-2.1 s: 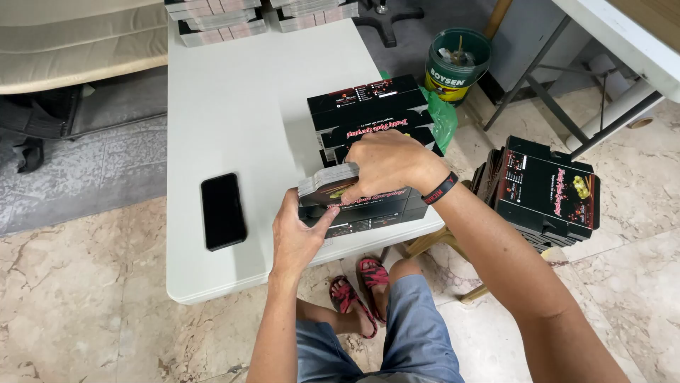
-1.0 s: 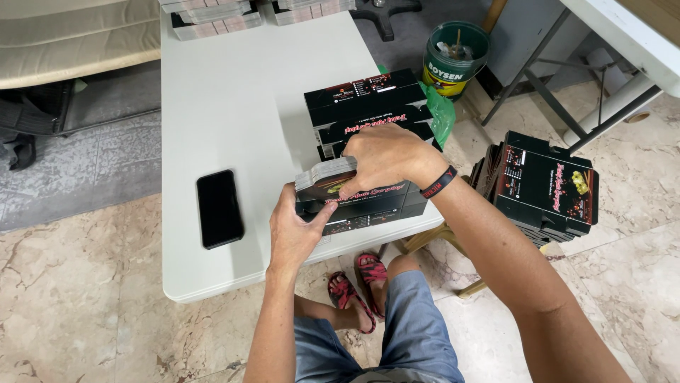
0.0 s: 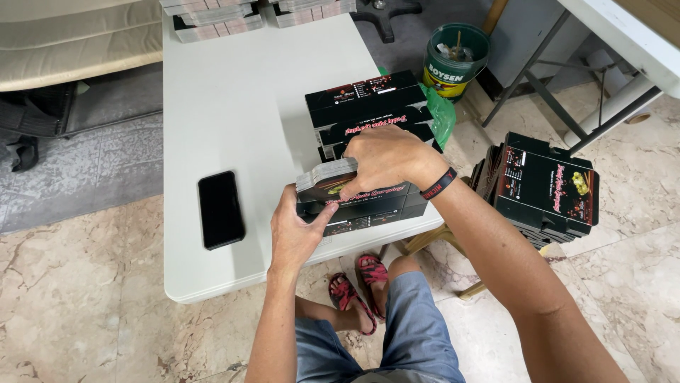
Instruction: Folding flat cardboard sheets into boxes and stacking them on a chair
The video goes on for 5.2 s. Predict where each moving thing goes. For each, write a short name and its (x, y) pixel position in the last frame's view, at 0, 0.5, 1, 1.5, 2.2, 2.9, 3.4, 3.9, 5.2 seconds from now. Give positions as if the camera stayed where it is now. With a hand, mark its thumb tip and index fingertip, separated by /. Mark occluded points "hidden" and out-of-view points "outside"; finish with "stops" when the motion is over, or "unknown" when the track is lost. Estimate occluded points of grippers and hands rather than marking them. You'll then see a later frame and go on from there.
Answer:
stack of flat black printed box sheets: (354, 199) (354, 199) (353, 198) (358, 199) (364, 304) (350, 368) (345, 381) outside outside
left hand: (336, 207)/(310, 196) (336, 207)/(310, 195) (336, 206)/(310, 194) (336, 204)/(310, 191) (341, 300)/(337, 300) (323, 348)/(318, 349) (312, 376)/(307, 374) (320, 331)/(307, 324) (276, 347)/(286, 377)
right hand: (336, 207)/(354, 172) (334, 208)/(353, 171) (336, 204)/(353, 171) (351, 198)/(357, 165) (393, 293)/(399, 294) (361, 308)/(363, 293) (355, 339)/(372, 319) (329, 367)/(347, 334) outside

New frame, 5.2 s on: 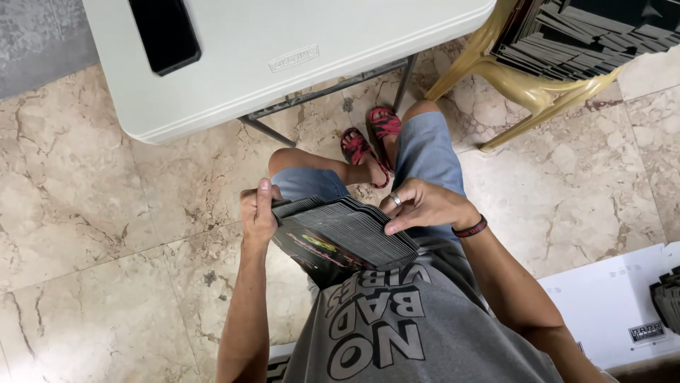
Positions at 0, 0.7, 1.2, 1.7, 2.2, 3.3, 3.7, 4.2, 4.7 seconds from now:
right hand: (383, 235)/(377, 228) (383, 210)/(364, 173) (375, 230)/(360, 205) (378, 211)/(360, 210) (373, 229)/(358, 206) (371, 232)/(355, 207) (369, 207)/(350, 195) (368, 235)/(353, 206) (367, 206)/(350, 202)

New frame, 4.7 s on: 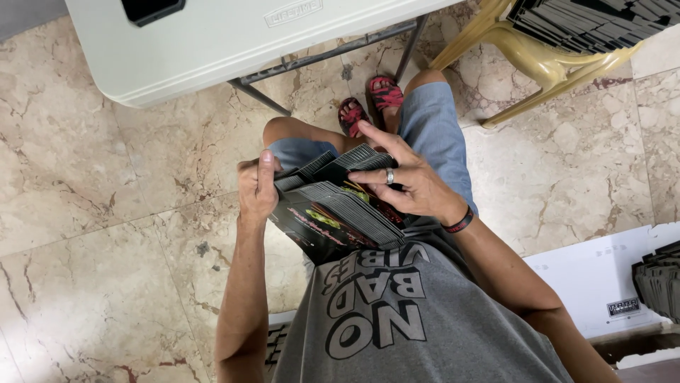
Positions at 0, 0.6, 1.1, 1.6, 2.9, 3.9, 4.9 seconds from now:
right hand: (369, 184)/(352, 179) (366, 207)/(352, 177) (367, 189)/(347, 181) (359, 208)/(348, 179) (361, 194)/(353, 177) (355, 211)/(346, 181) (353, 214)/(342, 183)

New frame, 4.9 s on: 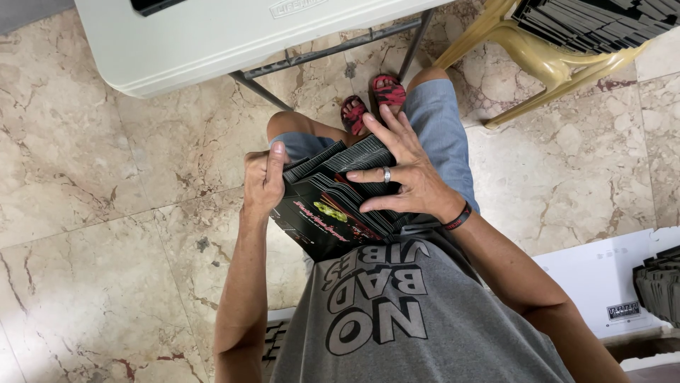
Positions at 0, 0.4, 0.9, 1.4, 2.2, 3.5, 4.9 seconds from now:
stack of flat black printed box sheets: (336, 200) (336, 201) (341, 201) (349, 196) (350, 186) (330, 200) outside
thin bunch of black printed box sheets: hidden hidden hidden outside outside (346, 189) hidden
left hand: (277, 144)/(289, 170) (278, 144)/(291, 169) (279, 141)/(289, 156) (308, 146)/(307, 163) (325, 155)/(312, 135) (313, 160)/(296, 125) outside
right hand: (358, 209)/(347, 178) (358, 196)/(348, 179) (366, 197)/(353, 181) outside outside (392, 188)/(411, 201) outside

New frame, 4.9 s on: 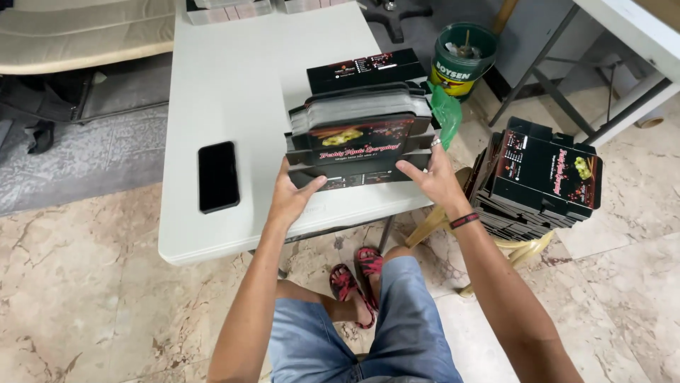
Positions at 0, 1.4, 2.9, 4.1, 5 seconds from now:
stack of flat black printed box sheets: (359, 144) (377, 61) (380, 86) (377, 99) (377, 99)
left hand: (326, 184)/(306, 157) (334, 96)/(332, 81) (388, 32)/(358, 52) outside/(433, 356) (318, 246)/(330, 235)
right hand: (403, 165)/(417, 140) (446, 67)/(459, 69) (371, 137)/(381, 146) (538, 261)/(512, 242) (560, 265)/(531, 247)

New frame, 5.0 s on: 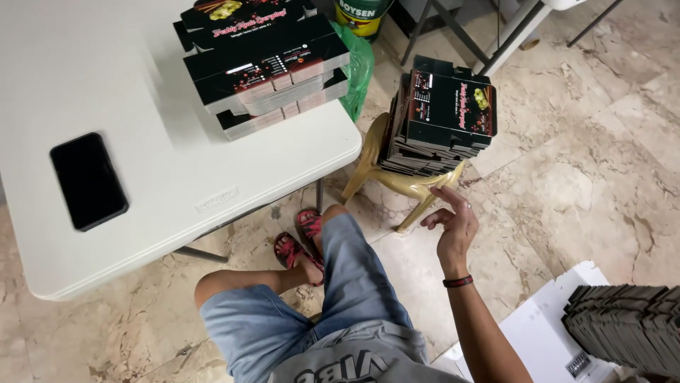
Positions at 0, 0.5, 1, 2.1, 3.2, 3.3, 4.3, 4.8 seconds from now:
second stack of flat black printed box sheets: (450, 103) (450, 103) (450, 103) (448, 111) (448, 102) (451, 102) (297, 145) (223, 129)
right hand: (468, 202)/(444, 190) (468, 202)/(444, 188) (493, 157)/(489, 149) (470, 126)/(486, 139) (469, 119)/(492, 127) (470, 118)/(491, 127) (310, 141)/(335, 129) (248, 103)/(254, 65)

